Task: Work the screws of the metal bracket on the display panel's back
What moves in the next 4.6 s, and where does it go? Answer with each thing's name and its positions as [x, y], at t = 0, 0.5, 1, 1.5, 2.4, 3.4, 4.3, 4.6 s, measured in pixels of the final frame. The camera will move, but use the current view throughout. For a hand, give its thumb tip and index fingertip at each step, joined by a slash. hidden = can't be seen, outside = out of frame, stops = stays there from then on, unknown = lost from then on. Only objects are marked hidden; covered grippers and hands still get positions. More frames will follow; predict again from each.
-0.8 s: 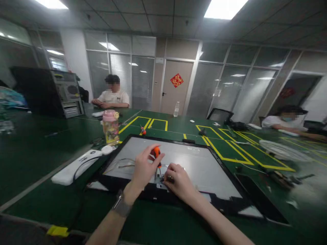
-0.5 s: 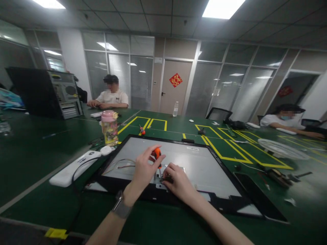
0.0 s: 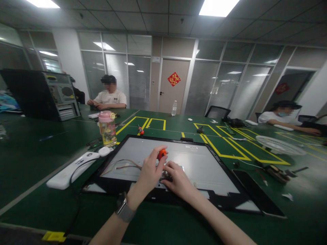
left hand: [161, 164]/[162, 155] [163, 154]/[168, 156] [157, 151]/[162, 151] [161, 155]/[163, 156] [153, 151]/[156, 148] [156, 153]/[158, 147] [159, 156]/[160, 151] [153, 152]/[158, 148]
right hand: [161, 189]/[156, 180] [159, 189]/[155, 182] [157, 191]/[155, 178] [156, 190]/[155, 177] [179, 193]/[172, 172] stops

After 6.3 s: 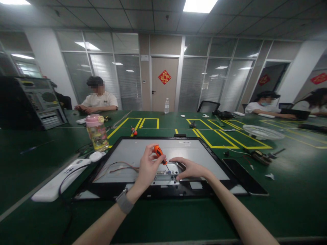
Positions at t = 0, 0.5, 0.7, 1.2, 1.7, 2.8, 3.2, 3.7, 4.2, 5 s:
orange and black screwdriver: [161, 157] [175, 154] [178, 151] [169, 157] [168, 156] [168, 156] [168, 158] [168, 157] [168, 158] [169, 160]
left hand: [161, 162]/[154, 153] [176, 164]/[178, 157] [180, 156]/[183, 156] [164, 151]/[170, 150] [162, 152]/[168, 148] [162, 153]/[166, 149] [162, 153]/[167, 151] [161, 152]/[167, 150] [165, 153]/[167, 151] [168, 156]/[170, 153]

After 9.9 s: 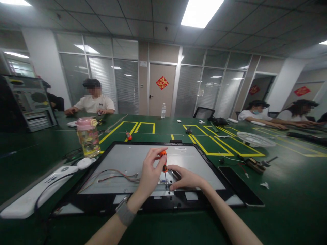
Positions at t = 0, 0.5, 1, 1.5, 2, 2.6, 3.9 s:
left hand: [161, 163]/[164, 155] [162, 164]/[165, 156] [162, 163]/[167, 158] [162, 163]/[167, 157] [165, 165]/[167, 162] [160, 161]/[166, 156] [162, 162]/[165, 156]
right hand: [168, 199]/[161, 176] [169, 199]/[160, 178] [168, 199]/[160, 179] [168, 200]/[160, 179] [169, 199]/[160, 179] [168, 199]/[161, 177] [170, 208]/[161, 176]

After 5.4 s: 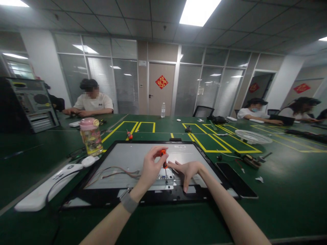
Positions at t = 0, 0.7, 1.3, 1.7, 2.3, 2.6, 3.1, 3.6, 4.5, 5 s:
left hand: [164, 161]/[165, 155] [164, 161]/[166, 156] [164, 160]/[165, 159] [162, 159]/[167, 155] [162, 159]/[167, 153] [163, 161]/[166, 155] [158, 159]/[164, 154] [153, 163]/[159, 157] [154, 168]/[160, 160] [153, 167]/[159, 160]
right hand: [187, 205]/[163, 171] [186, 199]/[164, 171] [184, 198]/[164, 171] [185, 196]/[164, 172] [183, 196]/[164, 172] [176, 186]/[163, 172] [167, 157]/[167, 161] [182, 156]/[185, 156] [184, 149]/[184, 154] unknown

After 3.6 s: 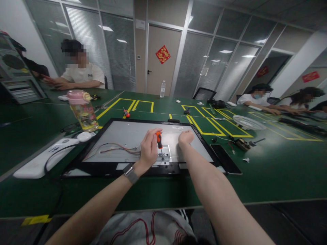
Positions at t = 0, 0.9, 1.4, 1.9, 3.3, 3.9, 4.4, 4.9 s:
left hand: [151, 143]/[157, 138] [152, 147]/[159, 141] [151, 147]/[158, 141] [151, 147]/[157, 140] [167, 140]/[169, 139] [163, 136]/[167, 134] [160, 135]/[167, 133] [155, 133]/[161, 131]
right hand: [179, 137]/[181, 137] [182, 131]/[181, 135] unknown

